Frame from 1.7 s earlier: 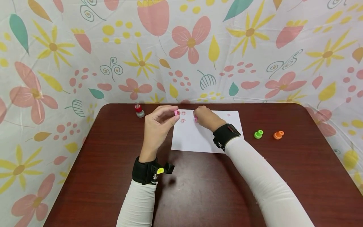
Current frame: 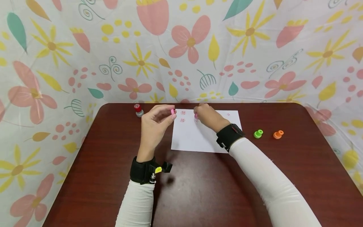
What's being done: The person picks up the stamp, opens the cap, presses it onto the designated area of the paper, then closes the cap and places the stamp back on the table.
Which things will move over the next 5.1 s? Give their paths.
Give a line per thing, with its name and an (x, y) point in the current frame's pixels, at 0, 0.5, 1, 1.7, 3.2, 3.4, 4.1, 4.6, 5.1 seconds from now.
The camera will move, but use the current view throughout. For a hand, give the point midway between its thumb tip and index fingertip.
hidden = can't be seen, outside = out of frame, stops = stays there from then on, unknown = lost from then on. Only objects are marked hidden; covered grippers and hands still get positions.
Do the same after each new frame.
pink stamp: (196, 116) (200, 112) (201, 117) (199, 120) (197, 121) (195, 120) (166, 108) (162, 109) (162, 110)
pink stamp cap: (173, 112) (178, 114) (186, 116) (193, 120) (191, 122) (189, 121) hidden hidden hidden
left hand: (181, 112) (185, 113) (193, 116) (200, 120) (202, 120) (200, 119) (173, 108) (169, 110) (169, 111)
right hand: (202, 116) (203, 114) (205, 118) (204, 122) (204, 122) (204, 121) (223, 123) (231, 130) (232, 135)

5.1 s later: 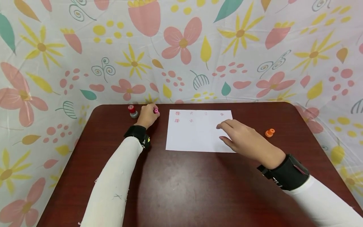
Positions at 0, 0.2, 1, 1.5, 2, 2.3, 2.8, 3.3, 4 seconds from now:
green stamp: (250, 132) (250, 132) (250, 132) (252, 132) (250, 132) (250, 132) (248, 125) (236, 120) (218, 120)
green stamp cap: (249, 135) (249, 135) (249, 135) (250, 135) (249, 135) (249, 134) (246, 127) (231, 122) (211, 120)
left hand: (163, 112) (163, 109) (169, 110) (179, 127) (184, 139) (185, 142) (184, 135) (187, 128) (197, 121)
right hand: (225, 134) (228, 134) (251, 124) (252, 130) (251, 135) (252, 135) (251, 127) (239, 121) (222, 121)

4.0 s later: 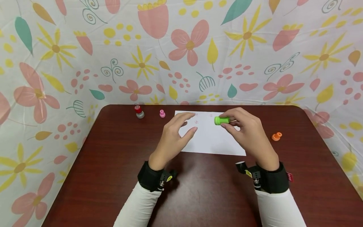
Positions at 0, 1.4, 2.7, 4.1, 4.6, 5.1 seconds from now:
green stamp: (223, 120) (209, 125) (212, 123) (214, 114) (213, 117) (212, 119)
green stamp cap: (217, 120) (203, 124) (198, 121) (186, 117) stops
left hand: (202, 122) (209, 125) (205, 122) (194, 117) stops
right hand: (227, 122) (213, 127) (217, 124) (219, 116) (218, 119) (217, 120)

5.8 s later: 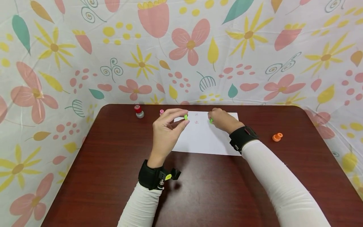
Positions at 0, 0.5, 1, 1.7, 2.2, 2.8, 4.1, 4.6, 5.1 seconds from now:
green stamp: (212, 120) (212, 121) (211, 122) (211, 121) (215, 113) (214, 116) (205, 123) stops
green stamp cap: (186, 117) (187, 118) (188, 118) (186, 118) (184, 117) (188, 118) (198, 123) stops
left hand: (194, 117) (194, 117) (195, 118) (193, 117) (192, 117) (197, 118) (206, 123) (204, 120) (207, 124)
right hand: (217, 121) (217, 119) (218, 120) (217, 121) (219, 115) (217, 119) (208, 125) (208, 125) (211, 124)

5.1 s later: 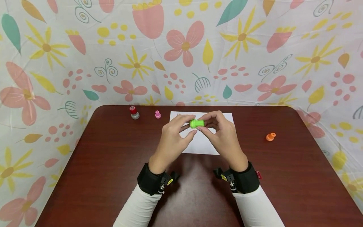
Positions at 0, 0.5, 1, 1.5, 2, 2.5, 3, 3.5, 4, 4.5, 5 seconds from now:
green stamp: (199, 124) (198, 125) (167, 123) (143, 123) (134, 126) stops
green stamp cap: (192, 124) (193, 127) (163, 123) hidden hidden hidden hidden hidden (134, 131) stops
orange stamp: (271, 136) (271, 136) (271, 136) (271, 136) (271, 136) (271, 136) (271, 136) (271, 136) (271, 135) (266, 132) (240, 123)
orange stamp cap: (269, 139) (269, 139) (269, 139) (269, 139) (269, 139) (269, 139) (269, 139) (269, 139) (269, 138) (263, 134) (235, 124)
left hand: (202, 125) (201, 123) (174, 122) (151, 124) (142, 127) (140, 129) (141, 125) (157, 130) (173, 145) (178, 143) (189, 133)
right hand: (206, 124) (204, 127) (217, 126) (238, 123) (253, 123) (263, 119) (268, 120) (272, 129) (275, 136) (268, 132) (242, 124)

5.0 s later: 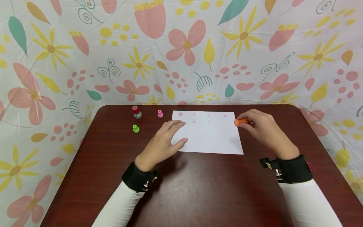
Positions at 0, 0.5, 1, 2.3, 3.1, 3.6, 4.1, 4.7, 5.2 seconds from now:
orange stamp: (242, 121) (222, 119) (211, 124) (219, 120) (228, 114) (229, 117) (226, 119) stops
orange stamp cap: (237, 122) (215, 120) (205, 123) (194, 120) (188, 119) stops
left hand: (191, 132) (205, 122) (211, 124) (201, 122) (195, 120) stops
right hand: (244, 123) (225, 122) (215, 126) (222, 122) (231, 116) (233, 120) stops

